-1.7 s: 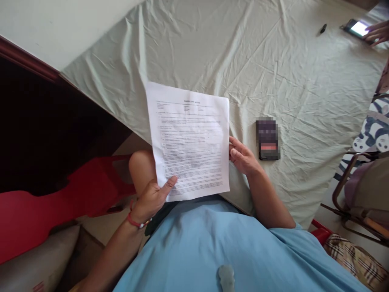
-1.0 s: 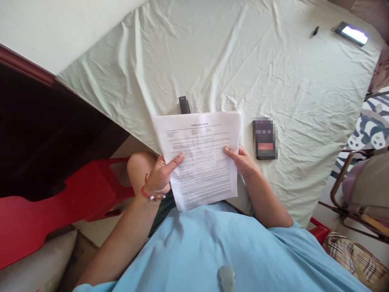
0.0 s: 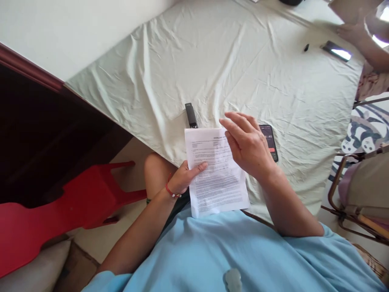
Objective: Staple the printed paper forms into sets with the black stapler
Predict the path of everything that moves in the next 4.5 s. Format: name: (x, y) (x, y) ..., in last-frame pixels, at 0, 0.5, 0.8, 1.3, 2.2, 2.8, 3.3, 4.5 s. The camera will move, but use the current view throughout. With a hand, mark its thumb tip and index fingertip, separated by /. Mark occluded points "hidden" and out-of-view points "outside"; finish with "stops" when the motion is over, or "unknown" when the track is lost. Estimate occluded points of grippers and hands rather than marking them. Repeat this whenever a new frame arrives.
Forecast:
stack of printed paper forms: (216, 172) (215, 173) (219, 170) (219, 161) (214, 165) (213, 145) (205, 152) (207, 151)
left hand: (208, 164)/(211, 158) (202, 162)/(208, 161) (199, 154)/(202, 158) (198, 148)/(199, 151) (194, 152)/(198, 156) (191, 152)/(197, 148) (190, 160)/(197, 162) (190, 160)/(197, 163)
right hand: (228, 135)/(215, 122) (200, 130)/(201, 136) (199, 130)/(200, 134) (200, 122)/(198, 122) (224, 131)/(226, 121) (235, 136)/(233, 135) (228, 139)/(229, 142) (229, 138)/(230, 142)

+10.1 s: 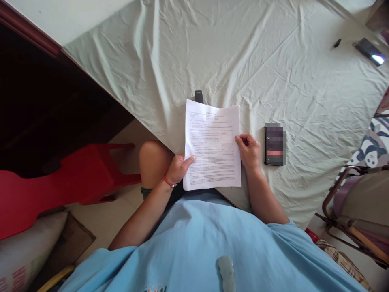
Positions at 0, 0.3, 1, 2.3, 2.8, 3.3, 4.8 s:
stack of printed paper forms: (212, 146) (212, 146) (212, 146) (210, 150) (215, 148) (215, 148) (208, 159)
right hand: (236, 137)/(237, 140) (237, 137)/(239, 138) (240, 138)/(239, 136) (239, 169)/(231, 169) (243, 141)/(240, 141) (242, 141)/(243, 135) (236, 193)/(233, 195)

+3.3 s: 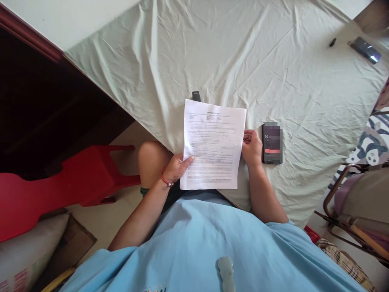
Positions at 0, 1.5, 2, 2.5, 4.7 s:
stack of printed paper forms: (213, 147) (206, 158) (206, 157) (213, 147) (213, 146)
right hand: (239, 140)/(240, 135) (233, 191)/(231, 193) (228, 155)/(224, 155) (240, 139)/(240, 141) unknown

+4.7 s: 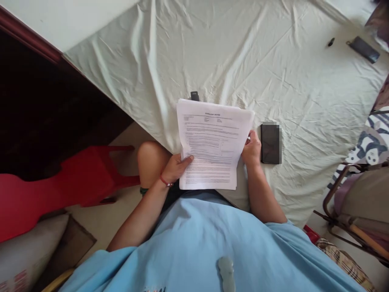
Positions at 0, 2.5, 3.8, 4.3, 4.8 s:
stack of printed paper forms: (211, 146) (209, 149) (205, 146) (201, 146) (212, 144)

